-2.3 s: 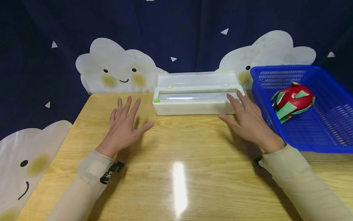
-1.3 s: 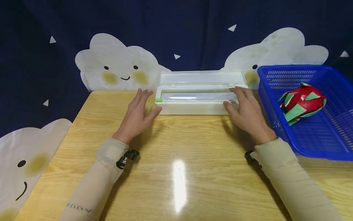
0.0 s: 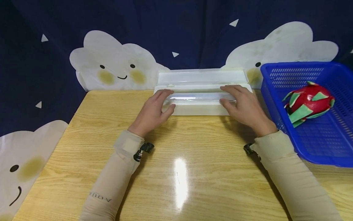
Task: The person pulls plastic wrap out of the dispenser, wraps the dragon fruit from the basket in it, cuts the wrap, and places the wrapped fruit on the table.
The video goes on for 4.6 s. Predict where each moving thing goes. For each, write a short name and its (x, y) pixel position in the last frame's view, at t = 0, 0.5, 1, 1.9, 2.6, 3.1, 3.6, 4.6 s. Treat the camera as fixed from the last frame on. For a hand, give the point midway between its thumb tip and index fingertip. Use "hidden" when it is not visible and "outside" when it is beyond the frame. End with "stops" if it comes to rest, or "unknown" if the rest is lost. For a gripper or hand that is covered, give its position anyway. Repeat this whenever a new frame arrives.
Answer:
left hand: (175, 98) (183, 100) (182, 101) (181, 101) (181, 101) (181, 100) (180, 100) (180, 98)

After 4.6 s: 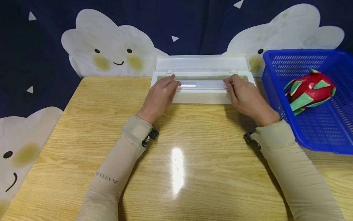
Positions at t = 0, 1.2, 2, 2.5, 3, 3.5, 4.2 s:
left hand: (179, 86) (180, 82) (180, 87) (180, 88) (180, 89) (179, 91) (179, 94)
right hand: (229, 83) (228, 85) (228, 85) (228, 86) (229, 88) (229, 90) (229, 92)

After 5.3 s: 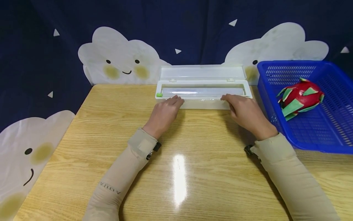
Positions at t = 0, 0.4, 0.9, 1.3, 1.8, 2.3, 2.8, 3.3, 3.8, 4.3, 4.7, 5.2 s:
clear plastic wrap: (202, 95) (202, 96) (204, 97) (203, 98) (203, 99) (203, 100) (203, 101) (203, 102) stops
left hand: (181, 102) (181, 103) (182, 105) (182, 106) (181, 107) (182, 109) (181, 111) (182, 112) (182, 114) stops
right hand: (227, 101) (227, 102) (228, 103) (228, 105) (228, 107) (228, 110) (228, 111) (229, 112) (229, 113) (230, 115) stops

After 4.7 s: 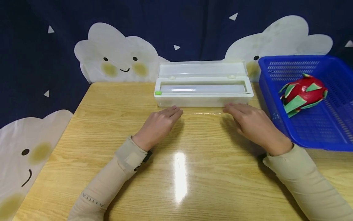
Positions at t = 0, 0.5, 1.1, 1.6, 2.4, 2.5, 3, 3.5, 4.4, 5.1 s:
left hand: (180, 114) (181, 115) (180, 116) (180, 117) (180, 118) (180, 118) (180, 119) (180, 120) (179, 123) (178, 124)
right hand: (231, 113) (230, 114) (231, 116) (231, 116) (232, 117) (231, 117) (232, 118) (231, 119) (231, 121) (232, 124)

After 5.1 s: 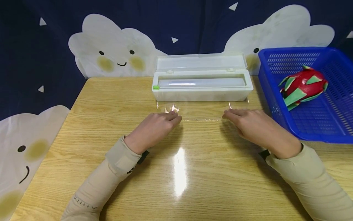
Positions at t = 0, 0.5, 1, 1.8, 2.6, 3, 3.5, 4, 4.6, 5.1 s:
clear plastic wrap: (202, 103) (202, 104) (202, 104) (202, 106) (202, 107) (203, 108) (203, 108) stops
left hand: (177, 119) (176, 121) (174, 124) (174, 128) (173, 130) (173, 130) (173, 132) (173, 133) (172, 135) (172, 136)
right hand: (231, 118) (232, 120) (233, 122) (233, 125) (233, 127) (234, 130) (234, 131) (234, 133) (236, 136) (237, 138)

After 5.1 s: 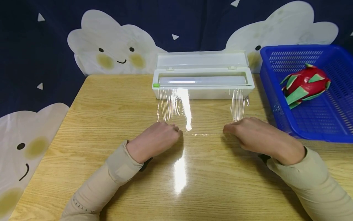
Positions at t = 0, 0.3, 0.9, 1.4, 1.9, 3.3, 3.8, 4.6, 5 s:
left hand: (172, 135) (172, 137) (171, 139) (171, 141) (170, 142) (171, 145) (172, 146) (172, 148) (172, 149)
right hand: (238, 137) (238, 138) (238, 139) (237, 141) (236, 142) (236, 145) (235, 147) (233, 149) (233, 150)

